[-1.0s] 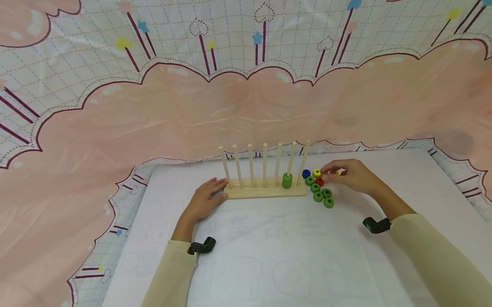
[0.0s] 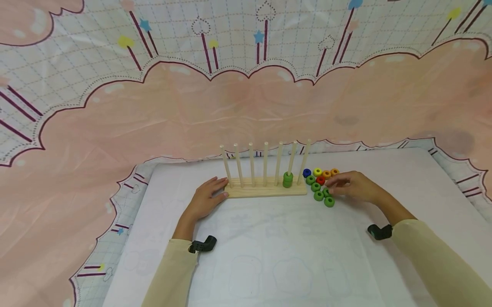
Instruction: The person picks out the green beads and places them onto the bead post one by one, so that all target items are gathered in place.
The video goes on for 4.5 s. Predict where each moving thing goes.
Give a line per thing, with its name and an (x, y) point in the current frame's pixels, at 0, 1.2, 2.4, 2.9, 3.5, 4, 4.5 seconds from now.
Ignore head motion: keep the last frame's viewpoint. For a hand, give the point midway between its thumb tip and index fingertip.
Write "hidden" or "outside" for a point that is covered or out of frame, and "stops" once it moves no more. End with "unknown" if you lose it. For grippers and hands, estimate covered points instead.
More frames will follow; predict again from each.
green wooden bead: (327, 193) (327, 193) (327, 193) (327, 193) (326, 183) (326, 170) (320, 148)
right hand: (321, 189) (321, 193) (322, 192) (322, 193) (322, 183) (322, 169) (315, 147)

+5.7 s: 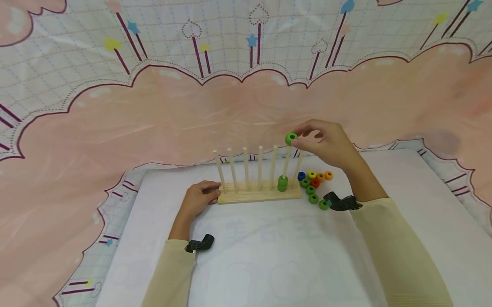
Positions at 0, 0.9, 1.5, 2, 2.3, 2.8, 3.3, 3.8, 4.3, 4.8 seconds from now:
green wooden bead: (291, 138) (290, 144) (289, 145) (284, 176) stops
right hand: (287, 139) (286, 143) (284, 144) (291, 145) (300, 154) (309, 169) (315, 186) (316, 197) (317, 203) (319, 204)

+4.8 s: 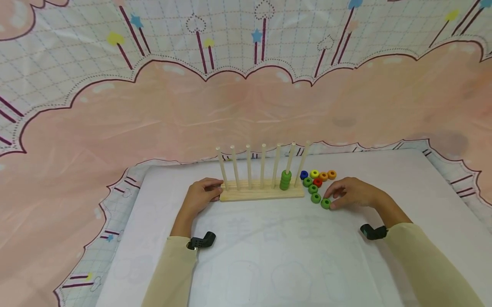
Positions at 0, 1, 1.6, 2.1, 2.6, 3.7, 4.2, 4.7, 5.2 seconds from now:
green wooden bead: (326, 204) (324, 189) (323, 171) (323, 154) (312, 138) (293, 143) stops
right hand: (322, 203) (319, 189) (319, 171) (319, 154) (309, 139) (289, 142) stops

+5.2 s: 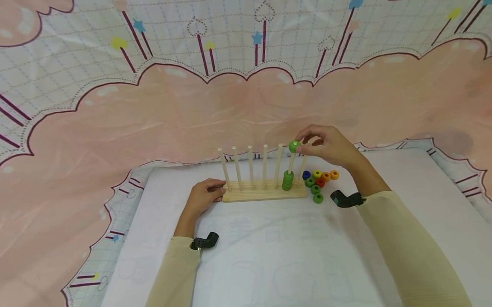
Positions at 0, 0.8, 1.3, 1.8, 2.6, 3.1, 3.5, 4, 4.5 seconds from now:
green wooden bead: (294, 146) (289, 171) stops
green wooden bead: (318, 198) (318, 198) (318, 198) (318, 198) (318, 198) (318, 201) (319, 200) (320, 195) (321, 187)
right hand: (291, 146) (291, 145) (301, 154) (310, 175) (315, 197) (313, 201) (314, 200) (316, 194) (317, 186)

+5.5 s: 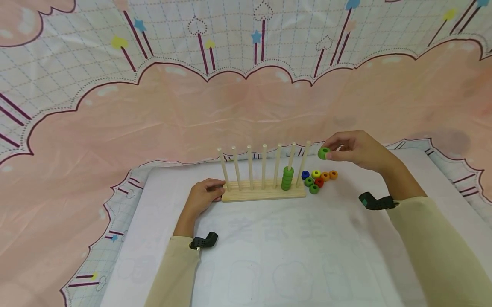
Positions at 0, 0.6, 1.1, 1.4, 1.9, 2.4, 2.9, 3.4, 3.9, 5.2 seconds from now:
green wooden bead: (324, 153) (314, 134) (298, 136) (293, 142) (293, 145) (292, 145) (291, 143) (288, 163) stops
right hand: (318, 153) (309, 135) (293, 137) (289, 142) (288, 145) (287, 146) (288, 144) (288, 144) (296, 152) (305, 178)

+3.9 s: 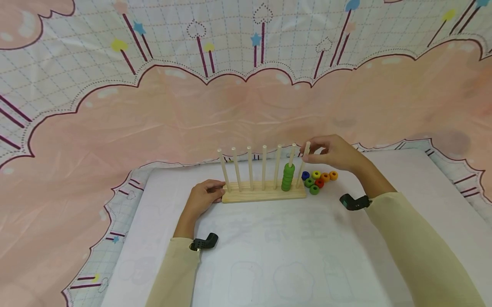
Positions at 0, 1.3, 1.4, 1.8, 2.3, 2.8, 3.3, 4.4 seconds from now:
green wooden bead: (314, 190) (314, 190) (314, 190) (315, 191) (318, 194) (320, 195) (320, 194) (319, 177)
green wooden bead: (309, 182) (309, 182) (309, 182) (310, 185) (310, 189) stops
red wooden bead: (319, 183) (319, 183) (319, 183) (321, 184) (326, 188) stops
right hand: (297, 157) (307, 183) (306, 183) (307, 188) (310, 193) (312, 197) (312, 196) (311, 178)

